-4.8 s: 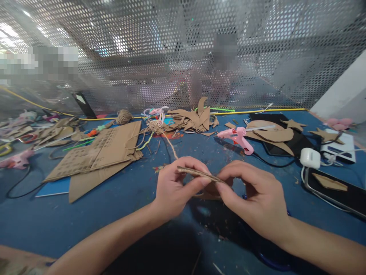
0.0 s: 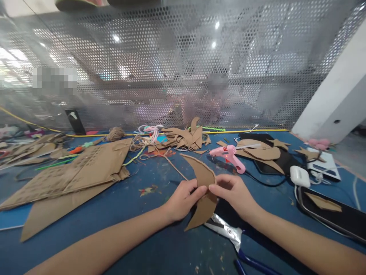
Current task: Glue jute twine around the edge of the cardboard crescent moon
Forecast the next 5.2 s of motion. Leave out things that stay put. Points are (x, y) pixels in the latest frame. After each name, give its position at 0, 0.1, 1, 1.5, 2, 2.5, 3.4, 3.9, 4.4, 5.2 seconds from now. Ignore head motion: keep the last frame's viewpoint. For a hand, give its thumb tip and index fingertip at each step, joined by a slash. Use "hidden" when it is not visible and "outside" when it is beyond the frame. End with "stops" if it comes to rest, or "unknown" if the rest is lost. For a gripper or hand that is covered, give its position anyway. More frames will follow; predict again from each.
cardboard crescent moon: (206, 191) (205, 190) (207, 175) (206, 178) (207, 178) (216, 202) (214, 205) (215, 204) (214, 201) (214, 201)
jute twine strand: (176, 169) (176, 169) (198, 174) (200, 171) (202, 176) (203, 184) stops
left hand: (207, 186)/(208, 195) (206, 187)/(207, 197) (195, 180)/(184, 161) (192, 179)/(192, 179) (197, 183)/(195, 182) (212, 209)/(211, 205) (213, 212)/(211, 206) (214, 214)/(211, 206) (212, 210)/(209, 203) (212, 209)/(209, 203)
right hand: (207, 189)/(208, 189) (208, 198)/(208, 193) (228, 178)/(220, 174) (226, 178)/(216, 174) (236, 181)/(227, 174) (220, 204)/(216, 205) (219, 207)/(218, 210) (220, 207)/(218, 210) (219, 205)/(219, 205) (220, 206)/(219, 207)

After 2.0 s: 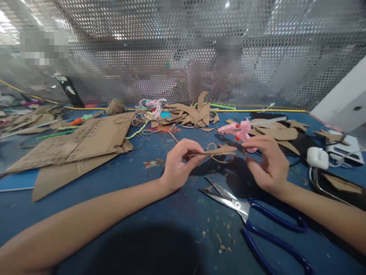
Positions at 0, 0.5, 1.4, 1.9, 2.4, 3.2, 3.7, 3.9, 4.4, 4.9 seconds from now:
cardboard crescent moon: (217, 151) (226, 175) (225, 177) (225, 177) (225, 174) (225, 174) (226, 176) stops
jute twine strand: (212, 149) (212, 156) stops
left hand: (205, 156)/(203, 155) (222, 181)/(221, 178) (224, 185)/(221, 179) (225, 186)/(220, 179) (223, 182)/(218, 176) (223, 182)/(218, 176) (224, 185)/(221, 178) (224, 185)/(221, 179) (225, 186)/(220, 179) (222, 182)/(221, 176)
right hand: (248, 156)/(241, 147) (230, 178)/(227, 178) (230, 180)/(230, 183) (231, 180)/(231, 182) (229, 178)/(231, 178) (231, 179)/(231, 180) (227, 182)/(229, 181) (227, 182)/(229, 181) (227, 182)/(229, 182) (227, 180)/(229, 171)

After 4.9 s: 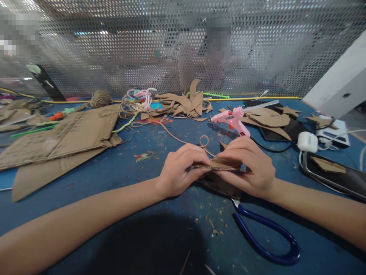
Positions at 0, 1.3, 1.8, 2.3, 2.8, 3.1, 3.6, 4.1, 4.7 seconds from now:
cardboard crescent moon: (217, 164) (215, 162) (219, 160) (220, 157) (222, 154) (222, 153) (222, 153) (237, 127) (228, 147)
jute twine strand: (203, 144) (203, 144) (204, 143) (201, 143) (202, 142) (202, 142) (202, 142) (208, 152) (201, 144)
left hand: (211, 170)/(210, 165) (211, 168)/(209, 164) (209, 168)/(207, 163) (205, 168)/(206, 163) (204, 162)/(202, 156) (200, 157)/(202, 154) (199, 154)/(201, 154) (209, 162)/(210, 141) (192, 140)/(196, 153)
right hand: (217, 169)/(218, 158) (219, 167)/(221, 167) (225, 161)/(226, 161) (229, 158)/(229, 159) (231, 156)/(230, 155) (229, 155)/(230, 153) (228, 156)/(227, 152) (230, 133)/(225, 132) (221, 131)/(207, 144)

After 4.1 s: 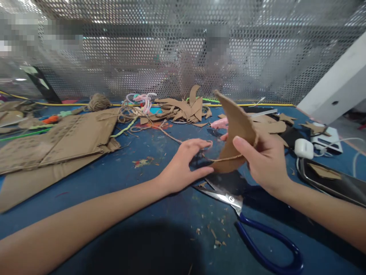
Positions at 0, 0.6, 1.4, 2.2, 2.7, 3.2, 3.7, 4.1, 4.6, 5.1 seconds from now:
cardboard crescent moon: (239, 134) (230, 154) (235, 168) (217, 174) stops
jute twine strand: (210, 158) (202, 150) (196, 145) (199, 156) (203, 161) (203, 161) (198, 151) (197, 146) stops
pink hot glue gun: (221, 124) (221, 124) (221, 124) (232, 125) (253, 125) (251, 140) (245, 143) (236, 143) stops
left hand: (212, 169)/(212, 148) (196, 147)/(199, 159) (189, 138)/(190, 145) (195, 150)/(197, 140) (203, 181)/(210, 164) (198, 170)/(205, 167) (194, 144)/(194, 146) (193, 140)/(192, 143) stops
right hand: (233, 141)/(228, 140) (224, 138)/(210, 151) (221, 143)/(209, 170) (229, 142)/(234, 135) (246, 135)/(249, 139) (247, 149)/(250, 158) (242, 152)/(245, 160) (233, 152)/(238, 160) (236, 156)/(249, 166) (235, 156)/(248, 166)

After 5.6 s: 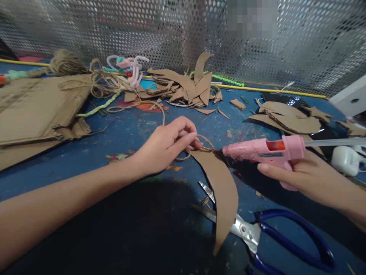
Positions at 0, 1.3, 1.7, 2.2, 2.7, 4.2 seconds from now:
pink hot glue gun: (268, 153) (284, 158) (287, 159) (284, 158) (283, 157) (292, 157)
right hand: (257, 167)/(244, 164) (269, 176)/(247, 162) (273, 180)/(262, 178) (271, 176)/(280, 190) (268, 173)/(266, 183) (274, 176)/(283, 189)

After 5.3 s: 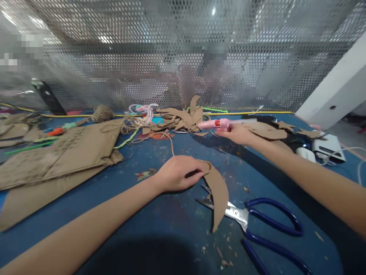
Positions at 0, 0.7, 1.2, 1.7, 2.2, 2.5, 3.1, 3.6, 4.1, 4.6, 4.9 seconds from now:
cardboard crescent moon: (218, 188) (218, 188) (224, 184) (217, 141) (227, 119) (251, 124) (217, 142) (213, 156) (210, 161) (220, 160) (222, 163)
jute twine strand: (201, 167) (199, 173) (196, 176) (202, 138) (203, 140) (204, 167) (242, 167) (235, 187) (240, 169) (245, 164) (247, 164)
left hand: (204, 173)/(207, 173) (200, 165)/(200, 158) (200, 174)/(195, 163) (201, 144)/(194, 137) (199, 138)/(190, 135) (217, 151)/(204, 144) (202, 154)/(193, 153) (206, 162)/(200, 162) (209, 166)/(203, 165) (211, 166)/(202, 167) (212, 167)/(202, 167)

